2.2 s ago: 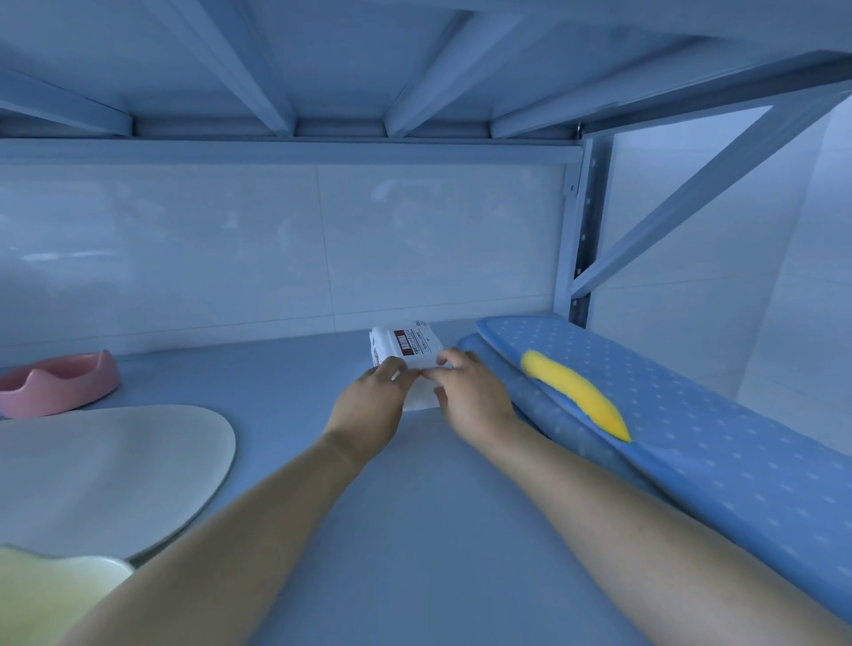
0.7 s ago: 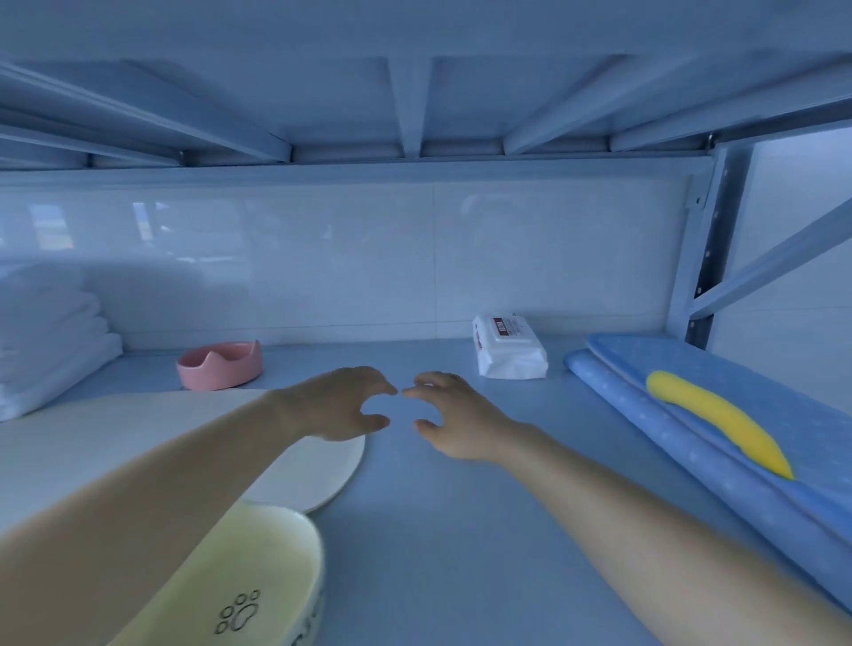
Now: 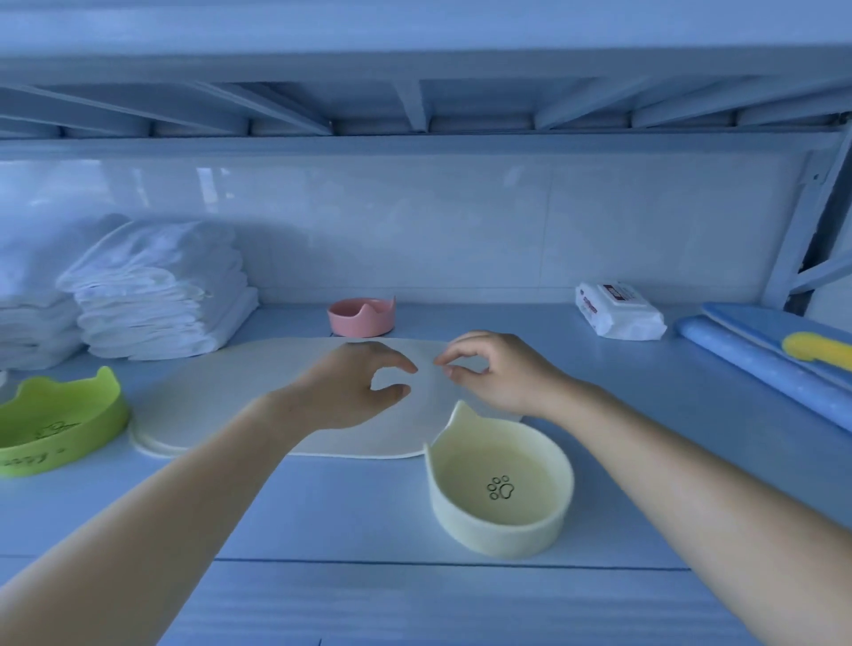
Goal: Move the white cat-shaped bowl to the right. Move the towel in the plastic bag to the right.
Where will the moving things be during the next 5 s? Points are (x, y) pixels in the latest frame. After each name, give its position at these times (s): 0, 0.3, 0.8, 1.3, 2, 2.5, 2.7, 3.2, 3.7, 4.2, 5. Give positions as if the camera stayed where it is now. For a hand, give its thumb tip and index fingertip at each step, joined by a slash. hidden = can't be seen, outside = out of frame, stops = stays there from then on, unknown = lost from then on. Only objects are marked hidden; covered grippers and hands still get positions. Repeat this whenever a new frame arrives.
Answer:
left hand: (407, 384)/(420, 365) (221, 395)/(236, 379) outside outside outside outside outside outside outside outside outside
right hand: (442, 366)/(432, 365) (273, 387)/(264, 379) outside outside outside outside outside outside outside outside outside

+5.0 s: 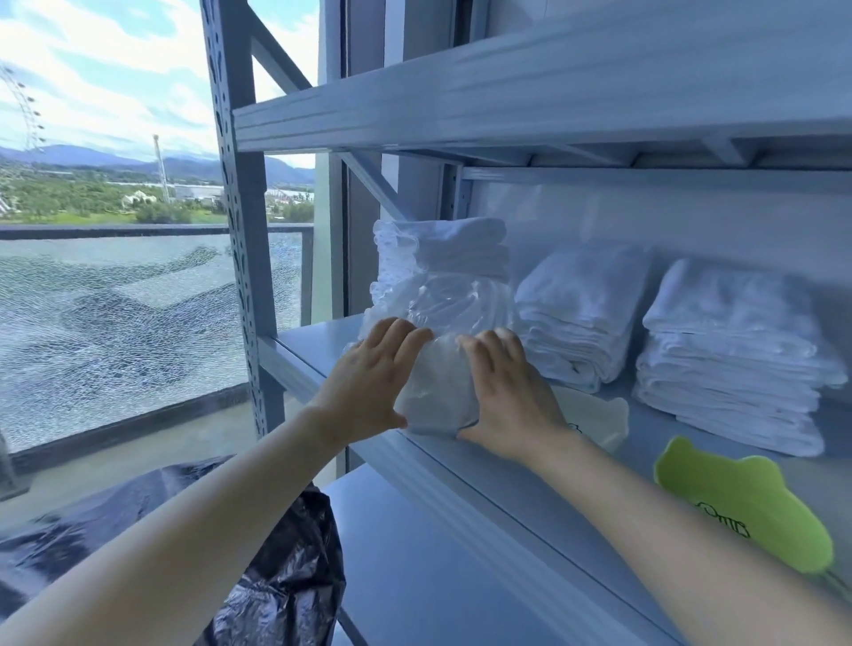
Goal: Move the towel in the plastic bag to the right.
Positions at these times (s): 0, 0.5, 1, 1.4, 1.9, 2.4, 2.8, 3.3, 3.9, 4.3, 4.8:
towel in clear plastic bag: (437, 352) (460, 401) (500, 508) (494, 487) (458, 472) (433, 505) outside hidden hidden hidden hidden
left hand: (408, 437)/(424, 337) (405, 513)/(437, 382) outside/(469, 469) (439, 641)/(480, 458) (389, 589)/(455, 453) (364, 612)/(439, 478) outside/(462, 593) unknown
right hand: (456, 427)/(459, 339) (482, 504)/(491, 395) (559, 620)/(535, 467) (552, 606)/(542, 458) (525, 610)/(518, 455) outside/(500, 490) outside/(558, 628) unknown

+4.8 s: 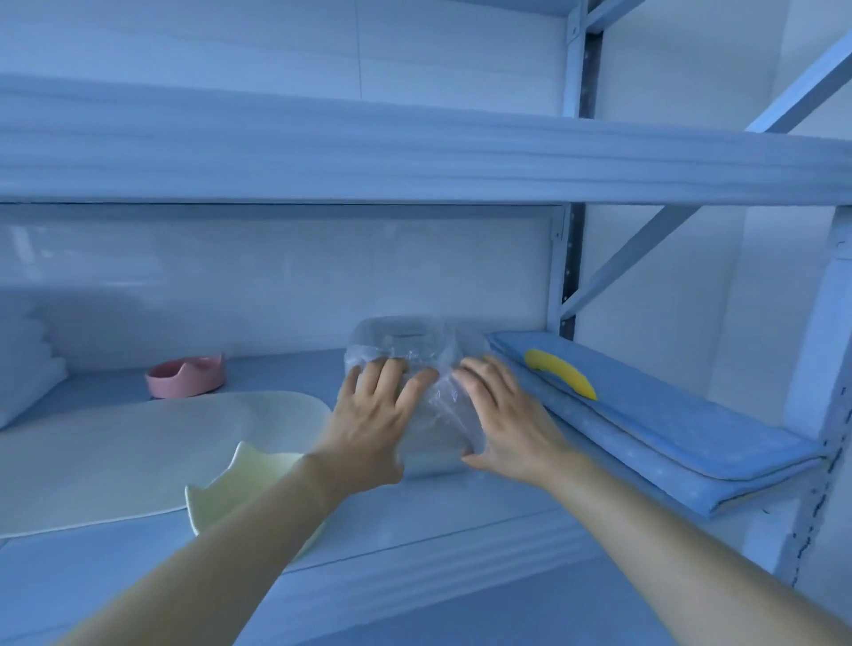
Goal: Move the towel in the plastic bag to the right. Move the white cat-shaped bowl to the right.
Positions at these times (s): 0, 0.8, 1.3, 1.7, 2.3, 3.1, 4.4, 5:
towel in clear plastic bag: (417, 389) (376, 376) (362, 362) (359, 352) (366, 339) stops
cream cat-shaped Enjoy bowl: (246, 495) (246, 495) (246, 495) (246, 495) hidden hidden (275, 500) (367, 450)
left hand: (390, 469)/(424, 377) (394, 417)/(395, 350) (374, 397)/(375, 339) (366, 377)/(366, 322) (369, 360)/(373, 309) (373, 368)/(383, 317) (308, 521)/(308, 544) (380, 487)/(385, 474)
right hand: (463, 473)/(457, 373) (433, 407)/(418, 358) (409, 385)/(396, 342) (397, 377)/(384, 337) (396, 361)/(387, 323) (408, 350)/(403, 313) (326, 528)/(312, 502) (389, 482)/(389, 471)

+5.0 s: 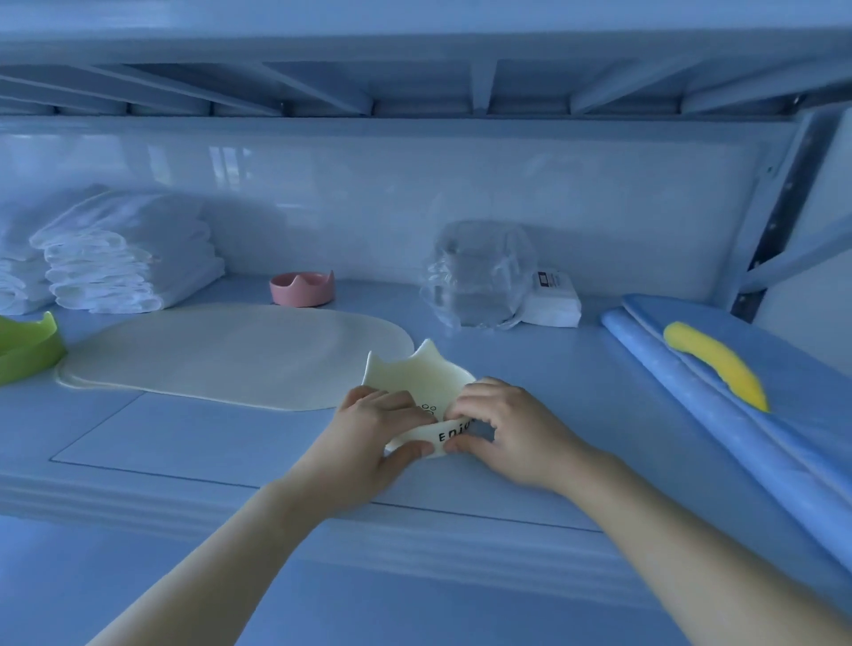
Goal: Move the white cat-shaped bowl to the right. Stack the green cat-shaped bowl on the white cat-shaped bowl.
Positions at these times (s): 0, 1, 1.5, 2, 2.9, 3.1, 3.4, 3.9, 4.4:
cream cat-shaped Enjoy bowl: (421, 397) (563, 346) (563, 344) (566, 339) (513, 338) stops
left hand: (428, 440)/(440, 427) (538, 377)/(546, 340) (538, 380)/(542, 340) (535, 382)/(538, 335) (128, 391)/(143, 379) (30, 387)/(48, 382) outside outside outside
right hand: (441, 437)/(446, 425) (561, 375)/(562, 365) (561, 374)/(571, 358) (567, 362)/(573, 336) (155, 380)/(150, 359) (73, 386)/(70, 373) outside outside outside

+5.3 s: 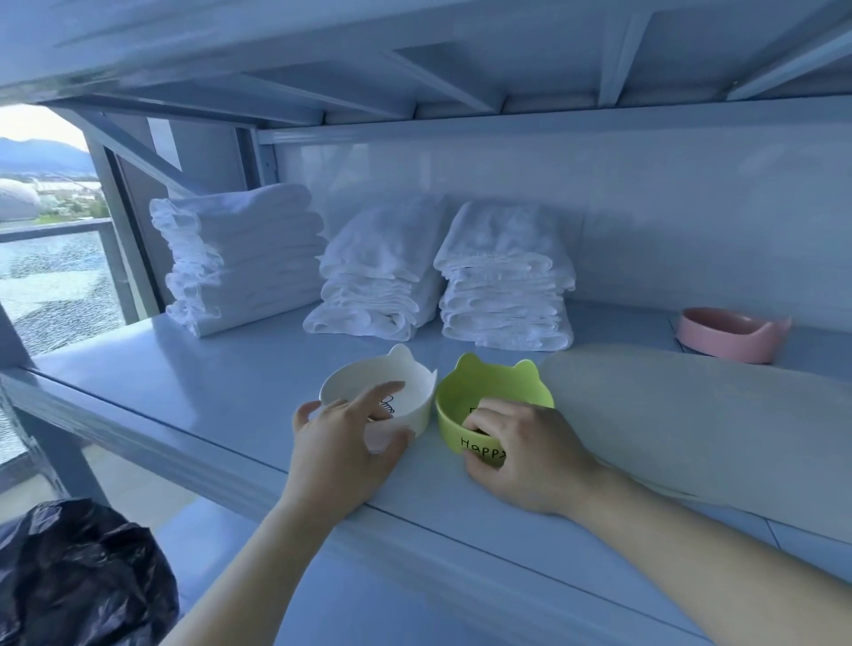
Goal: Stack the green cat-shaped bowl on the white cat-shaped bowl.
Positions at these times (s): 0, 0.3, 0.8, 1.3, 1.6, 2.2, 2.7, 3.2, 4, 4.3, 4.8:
white cat-shaped bowl: (378, 396) (379, 396) (379, 393) (380, 389) (386, 388) (830, 436) outside outside outside outside outside
green cat-shaped bowl: (493, 404) (493, 402) (494, 402) (494, 402) (500, 403) outside outside outside outside outside outside
left hand: (403, 430)/(401, 391) (376, 446)/(412, 410) (405, 429)/(397, 423) (400, 427)/(412, 405) (401, 432)/(415, 408) outside outside outside outside outside outside
right hand: (468, 454)/(479, 447) (466, 446)/(476, 442) (461, 451)/(483, 445) (457, 446)/(479, 440) (491, 442)/(513, 433) outside unknown

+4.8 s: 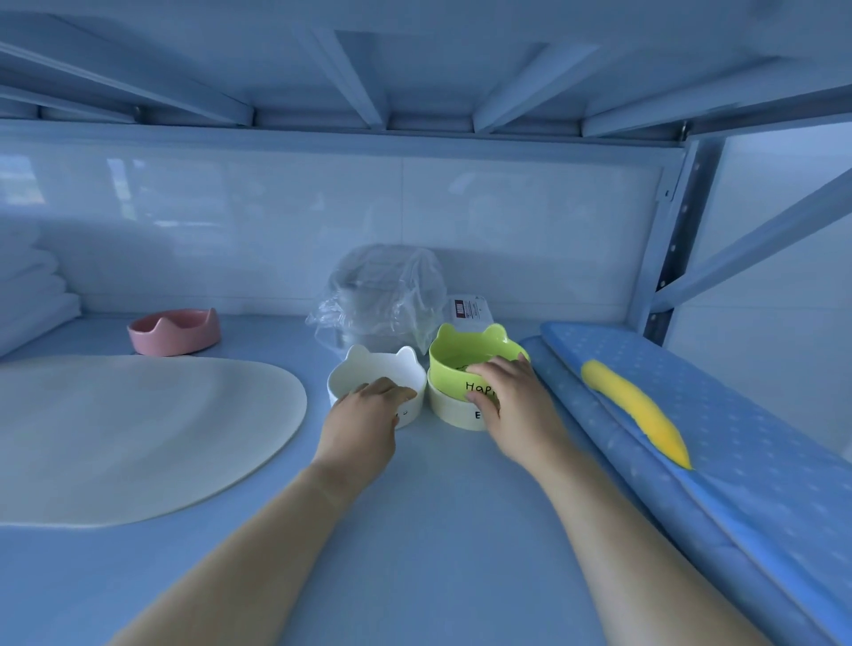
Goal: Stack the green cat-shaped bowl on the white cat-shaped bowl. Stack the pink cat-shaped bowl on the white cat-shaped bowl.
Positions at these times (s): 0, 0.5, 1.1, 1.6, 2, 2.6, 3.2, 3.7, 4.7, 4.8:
left hand: (385, 411)/(410, 386) (391, 408)/(405, 384) (400, 411)/(399, 388) (308, 398)/(309, 381) (170, 391)/(178, 373) (47, 396)/(70, 381) (43, 408)/(69, 385) (36, 404)/(61, 387) (40, 405)/(66, 383) (40, 406)/(66, 381)
right hand: (470, 393)/(469, 377) (464, 403)/(468, 374) (457, 404)/(457, 365) (364, 411)/(355, 384) (216, 395)/(211, 370) (58, 385)/(64, 365) (108, 356)/(116, 335) (120, 357)/(130, 328) (154, 335)/(158, 330) (156, 343)/(154, 330)

